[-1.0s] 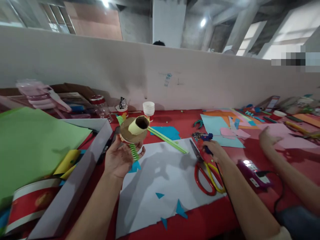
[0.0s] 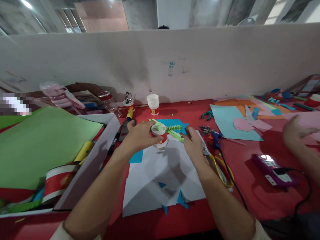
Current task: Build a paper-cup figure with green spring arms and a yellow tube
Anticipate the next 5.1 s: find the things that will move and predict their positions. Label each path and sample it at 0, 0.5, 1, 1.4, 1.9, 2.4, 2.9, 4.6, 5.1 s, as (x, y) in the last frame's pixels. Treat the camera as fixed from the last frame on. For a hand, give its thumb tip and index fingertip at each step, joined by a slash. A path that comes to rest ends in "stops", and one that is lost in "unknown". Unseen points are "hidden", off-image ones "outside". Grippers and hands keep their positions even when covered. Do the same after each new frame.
left hand: (161, 137)/(157, 129) (161, 142)/(157, 125) (138, 159)/(137, 166) (165, 153)/(153, 135) unknown
right hand: (184, 135)/(182, 130) (196, 135)/(200, 127) (199, 131)/(204, 126) (199, 131)/(204, 128) (175, 147)/(176, 139) (159, 147)/(165, 136) (161, 148)/(165, 136) unknown

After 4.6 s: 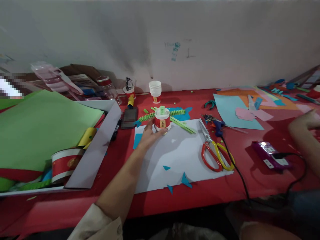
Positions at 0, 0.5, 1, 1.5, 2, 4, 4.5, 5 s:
left hand: (167, 128)/(160, 118) (169, 134)/(159, 120) (164, 137)/(158, 123) (164, 135)/(160, 126) (166, 134)/(160, 123) (54, 165)/(59, 156) (93, 136)/(89, 136) (83, 142)/(91, 124)

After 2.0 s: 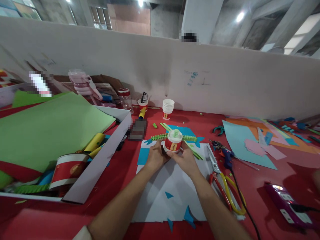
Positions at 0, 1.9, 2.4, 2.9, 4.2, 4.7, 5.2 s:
yellow paper tube with dots: (94, 143) (94, 143) (97, 139) (107, 148) (158, 165) (158, 166) (153, 165)
left hand: (171, 154)/(167, 142) (59, 173)/(67, 163) (100, 143)/(96, 143) (101, 158)/(110, 137) (163, 170)/(161, 159) (164, 171)/(162, 162) (157, 170)/(150, 158)

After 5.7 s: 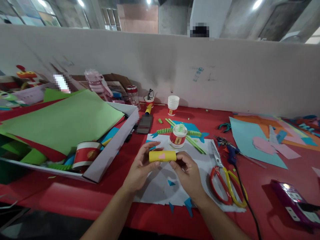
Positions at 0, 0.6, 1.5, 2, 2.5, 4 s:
yellow paper tube with dots: (162, 156) (165, 157) (166, 168) (165, 166) (166, 158) (165, 157)
left hand: (161, 162)/(156, 144) (161, 159)/(163, 161) (168, 171)/(164, 170) (163, 167)/(162, 167) (161, 160)/(162, 159) (156, 156)/(160, 154)
right hand: (171, 160)/(172, 163) (169, 162)/(169, 157) (170, 160)/(168, 165) (174, 156)/(169, 159) (168, 165)/(167, 154) (173, 158)/(172, 165)

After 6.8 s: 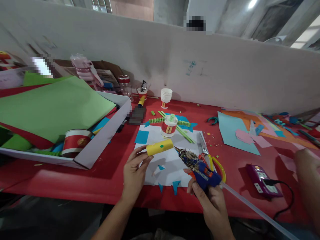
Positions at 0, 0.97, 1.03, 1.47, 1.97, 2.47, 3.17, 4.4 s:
blue hot glue gun: (201, 170) (191, 173) (191, 173) (190, 173) (189, 173) (192, 171) (195, 168) (198, 167)
right hand: (194, 181)/(188, 177) (185, 182)/(181, 191) (185, 182)/(181, 189) (184, 182)/(180, 190) (183, 182)/(179, 188) (186, 180)/(182, 183) (189, 178)/(184, 182) (193, 175)/(188, 188)

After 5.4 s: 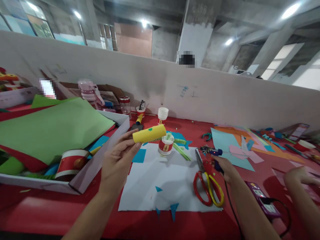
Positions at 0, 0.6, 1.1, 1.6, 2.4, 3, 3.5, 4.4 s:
blue hot glue gun: (215, 155) hidden hidden (204, 152) stops
yellow paper tube with dots: (150, 134) (173, 130) (173, 127) (171, 130) (169, 132) stops
left hand: (141, 143)/(140, 141) (162, 130)/(164, 134) (171, 137)/(164, 136) (170, 137)/(166, 136) (171, 139)/(157, 130) (170, 139)/(155, 128) (169, 140)/(153, 125) (129, 151)/(115, 147)
right hand: (208, 152)/(213, 158) (179, 127)/(176, 122) (176, 128)/(174, 122) (173, 132)/(173, 126) (172, 136)/(169, 130) (171, 136)/(169, 130) (172, 136)/(171, 125) (202, 156)/(200, 156)

